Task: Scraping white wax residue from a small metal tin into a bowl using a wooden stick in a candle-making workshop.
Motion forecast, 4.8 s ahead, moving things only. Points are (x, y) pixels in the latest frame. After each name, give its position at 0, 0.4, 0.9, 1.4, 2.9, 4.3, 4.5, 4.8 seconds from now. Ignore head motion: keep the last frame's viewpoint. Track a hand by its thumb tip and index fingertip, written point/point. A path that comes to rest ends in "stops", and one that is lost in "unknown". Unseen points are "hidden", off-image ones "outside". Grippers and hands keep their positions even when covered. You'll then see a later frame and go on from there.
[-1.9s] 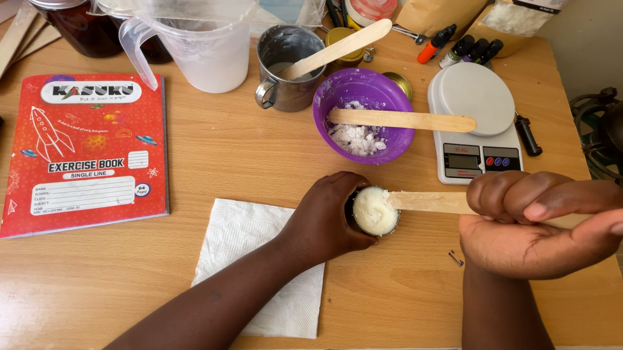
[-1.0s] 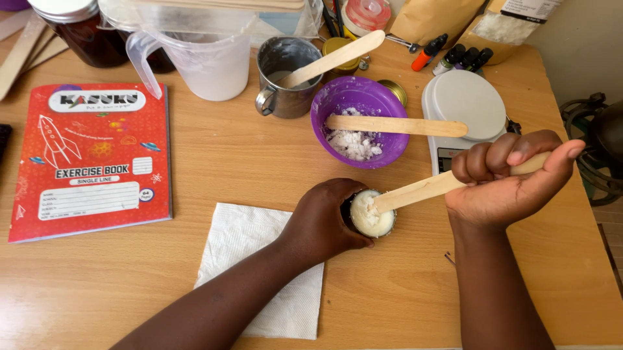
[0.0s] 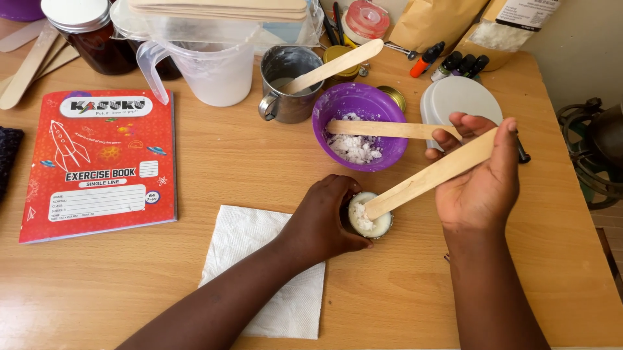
wooden stick with waxy tip: (435, 173) (474, 188) (470, 199) (455, 180) (480, 197) (453, 177) (444, 174) (440, 177)
left hand: (369, 250)/(358, 197) (371, 251)/(368, 194) (368, 246)/(374, 197) (369, 246)/(376, 199) (362, 246)/(369, 186) (372, 247)/(376, 200) stops
right hand: (514, 122)/(471, 123) (585, 154)/(528, 166) (563, 192)/(508, 193) (545, 143)/(493, 162) (599, 187)/(530, 193) (547, 140)/(494, 164) (525, 127)/(487, 154) (509, 127)/(481, 152)

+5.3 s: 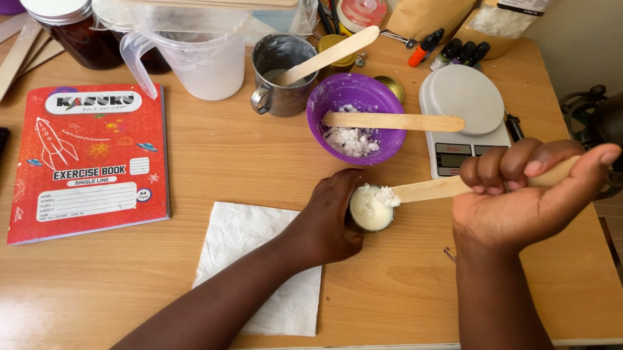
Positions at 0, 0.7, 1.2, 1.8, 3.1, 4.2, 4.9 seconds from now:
wooden stick with waxy tip: (483, 184) (468, 182) (456, 174) (456, 173) (468, 185) (455, 168) (478, 187)
left hand: (356, 236)/(364, 174) (367, 240)/(366, 188) (367, 239)/(370, 191) (365, 239)/(370, 174) (370, 239)/(362, 189) (360, 238)/(367, 172) (366, 238)/(370, 187)
right hand: (615, 158)/(534, 179) (573, 168)/(504, 178) (560, 140)/(497, 162) (553, 124)/(500, 157) (570, 167)/(498, 182) (538, 118)/(500, 147) (574, 155)/(510, 168)

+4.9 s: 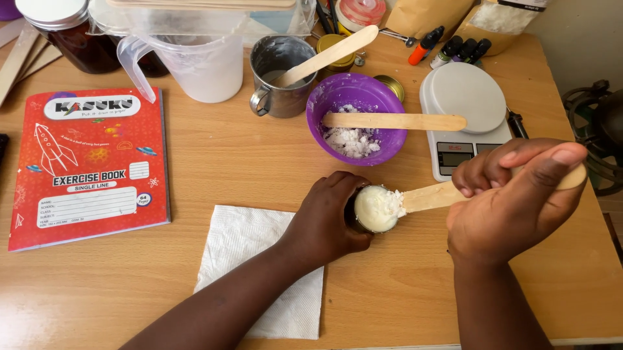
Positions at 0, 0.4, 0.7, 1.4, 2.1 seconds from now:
wooden stick with waxy tip: (481, 190) (468, 178) (460, 169) (446, 170) (485, 177)
left hand: (368, 240)/(371, 189) (367, 239)/(369, 190) (366, 238)/(370, 189) (370, 246)/(364, 189) (356, 233)/(367, 179)
right hand: (579, 156)/(513, 169) (556, 130)/(502, 150) (545, 112)/(497, 143) (510, 117)/(479, 142) (597, 140)/(533, 157)

